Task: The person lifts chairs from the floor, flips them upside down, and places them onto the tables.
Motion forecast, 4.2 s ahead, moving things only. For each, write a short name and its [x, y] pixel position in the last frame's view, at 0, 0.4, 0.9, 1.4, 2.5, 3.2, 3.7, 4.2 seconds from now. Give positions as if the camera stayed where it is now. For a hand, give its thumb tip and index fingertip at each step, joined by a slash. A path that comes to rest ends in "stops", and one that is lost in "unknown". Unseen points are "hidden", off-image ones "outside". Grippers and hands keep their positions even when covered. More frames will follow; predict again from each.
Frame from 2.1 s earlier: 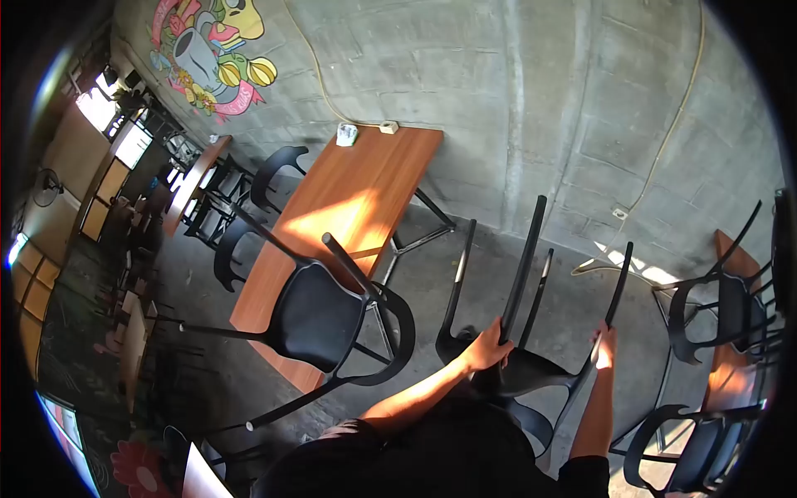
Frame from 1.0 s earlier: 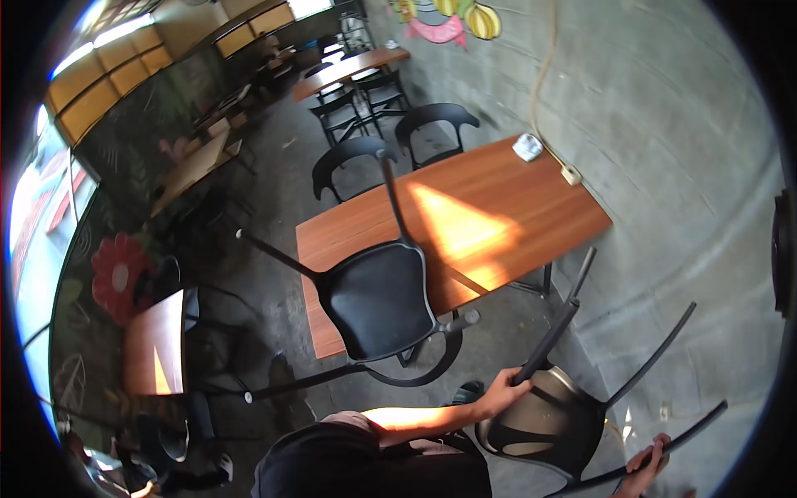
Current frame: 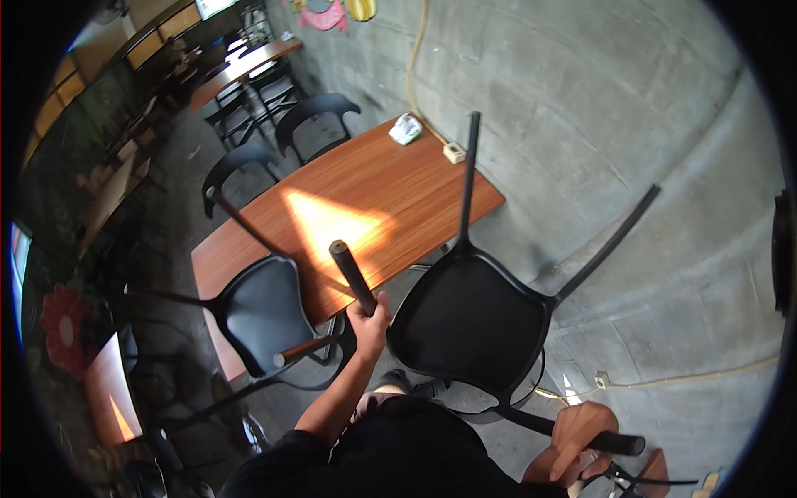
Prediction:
black plastic chair: [471, 321] [465, 308] [455, 293] [443, 277] [419, 222] stops
left hand: [382, 291]/[379, 313] [356, 254]/[360, 278] [356, 229]/[357, 253] [348, 216]/[352, 227] [414, 253]/[428, 240] [412, 259]/[418, 249] [391, 315]/[399, 319] [403, 497]/[411, 494]
right hand: [581, 476]/[553, 470] [552, 494]/outside [516, 457]/[485, 461] [458, 407]/[451, 385] [426, 304]/[424, 292] [406, 281]/[404, 274] [445, 382]/[454, 365] [384, 497]/[398, 487]

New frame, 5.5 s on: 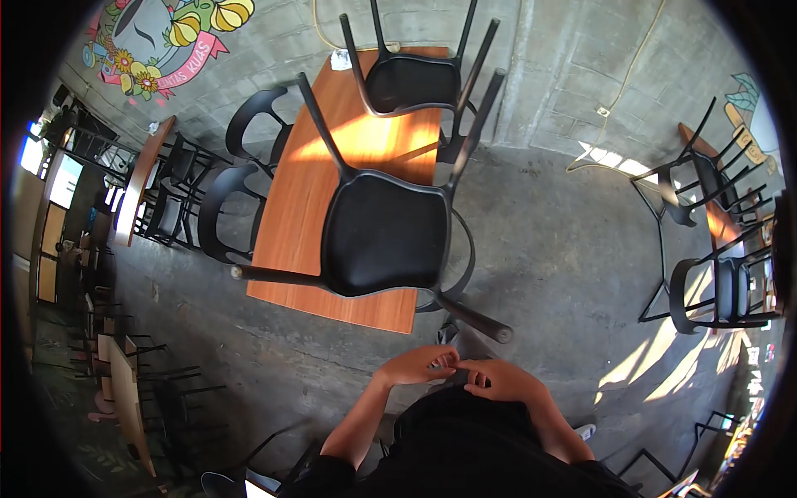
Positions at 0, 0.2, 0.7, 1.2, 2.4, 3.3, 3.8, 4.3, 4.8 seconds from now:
black plastic chair: [249, 227] [249, 227] [249, 227] [249, 227] [249, 227] [257, 223] [258, 239] [245, 253] [247, 266]
left hand: [453, 373]/[456, 364] [417, 350]/[419, 340] [283, 331]/[289, 327] [207, 323]/[212, 322] [194, 253]/[199, 252] [206, 269]/[217, 266] [205, 299]/[213, 294] [195, 309]/[202, 310] [200, 321]/[205, 322]
right hand: [469, 388]/[456, 367] [433, 368]/[421, 344] [305, 352]/[291, 331] [214, 340]/[207, 323] [194, 275]/[204, 258] [185, 275]/[195, 269] [189, 251]/[199, 246] [210, 231]/[214, 226] [209, 245]/[213, 242]

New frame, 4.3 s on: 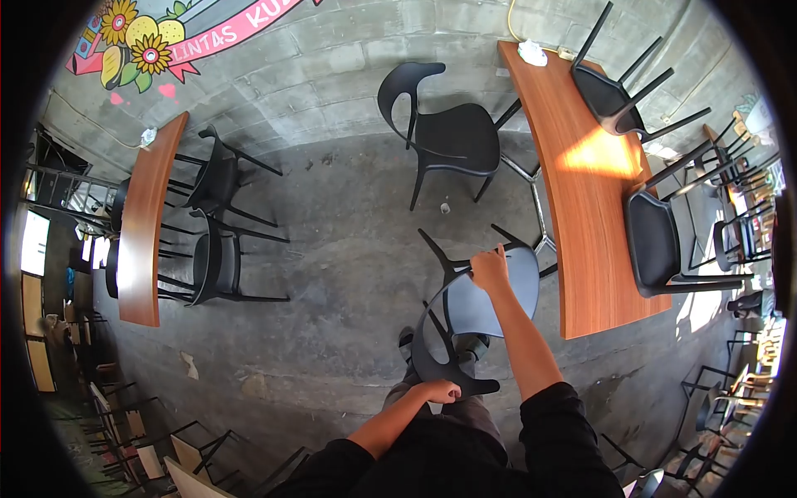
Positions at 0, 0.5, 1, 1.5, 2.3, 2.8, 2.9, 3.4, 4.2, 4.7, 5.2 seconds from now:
black plastic chair: [492, 293] [492, 309] [496, 324] [494, 325] [440, 336] [401, 345] [399, 347] [437, 384] [554, 328] [599, 347] [617, 326]
left hand: [453, 401]/[458, 397] [450, 413]/[453, 409] [456, 422]/[456, 415] [455, 434]/[463, 417] [350, 329]/[348, 336] [398, 349]/[391, 350] [394, 362]/[386, 364] [392, 408]/[391, 414] [490, 449]/[481, 451] [548, 437]/[534, 442] [569, 415]/[547, 428]
right hand: [472, 277]/[477, 266] [479, 299]/[481, 292] [487, 331]/[489, 327] [485, 392]/[484, 368] [454, 477]/[444, 449] [433, 433]/[429, 417] [463, 377]/[471, 361] [557, 323]/[560, 341] [678, 371]/[671, 385] [679, 376]/[672, 390] [681, 349]/[674, 363]

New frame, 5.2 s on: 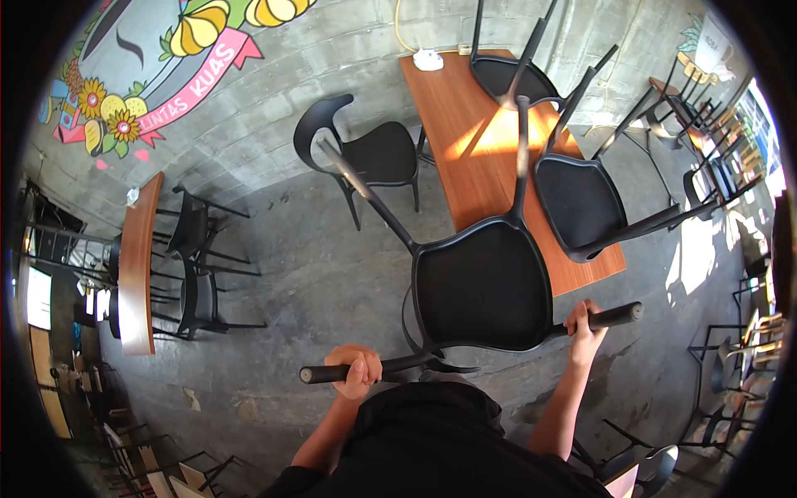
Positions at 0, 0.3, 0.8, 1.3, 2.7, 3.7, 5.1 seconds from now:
black plastic chair: [481, 286] [491, 254] [488, 229] stops
black plastic chair: [380, 154] [380, 154] [380, 154] [380, 154] [381, 161] [376, 174] [374, 199]
left hand: [359, 361]/[360, 379] [398, 321]/[391, 344] [421, 287]/[410, 305] [425, 311]/[426, 300] [259, 190]/[264, 189] [267, 163]/[264, 152] [261, 188]/[264, 182]
right hand: [581, 300]/[578, 320] [588, 261]/[586, 277] [588, 247]/[583, 263] [590, 244]/[584, 251] [308, 173]/[315, 163] [285, 212]/[287, 206] [291, 133]/[300, 134]

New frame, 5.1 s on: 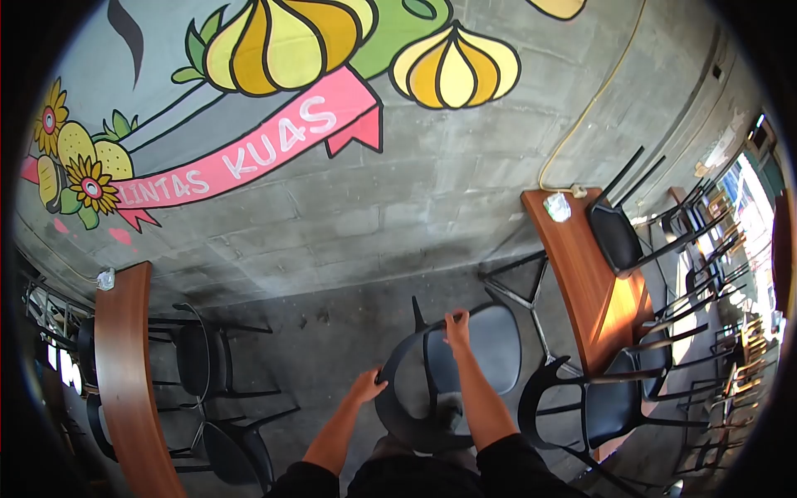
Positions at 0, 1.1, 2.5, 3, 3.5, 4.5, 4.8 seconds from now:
black plastic chair: [473, 352] [518, 405] [505, 374] [559, 316] [585, 276] [583, 262] [583, 258]
left hand: [387, 382]/[381, 366] [425, 385]/[429, 384] [469, 370]/[462, 381] [515, 325]/[496, 341] [569, 286]/[554, 293] [598, 317]/[589, 312] [606, 309]/[596, 303]
right hand: [446, 315]/[452, 313] [514, 451]/[513, 432] [589, 338]/[585, 350] [635, 325]/[629, 336] [647, 295]/[641, 300] [652, 270]/[647, 273] [653, 263]/[648, 267]

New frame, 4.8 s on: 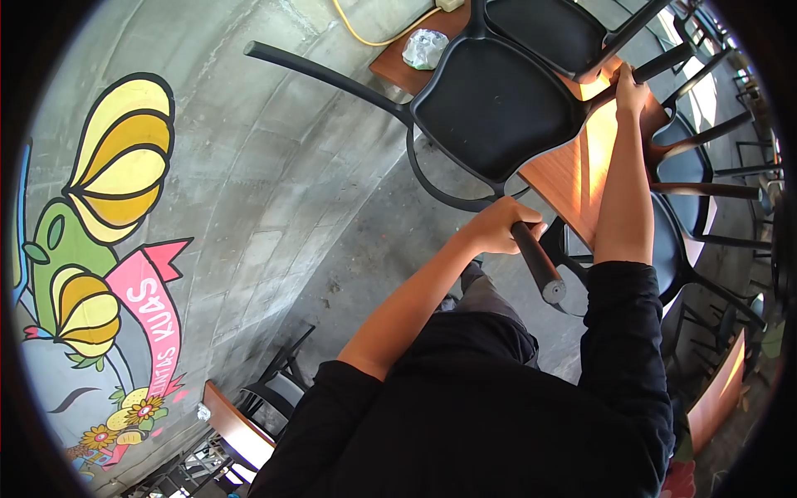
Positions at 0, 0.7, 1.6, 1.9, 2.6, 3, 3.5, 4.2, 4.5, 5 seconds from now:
left hand: [544, 230]/[519, 229] [390, 299]/[389, 282] [335, 415]/[339, 411] [371, 447]/[373, 441] outside/[425, 497] outside outside [326, 489]/[314, 485] [325, 485]/[311, 483] [323, 484]/[318, 482]
right hand: [622, 63]/[616, 72] [497, 208]/[494, 216] [344, 406]/[344, 403] [366, 440]/[362, 434] [426, 495]/[428, 491] outside outside [370, 470]/[375, 462] [371, 468]/[381, 458] [363, 463]/[367, 458]

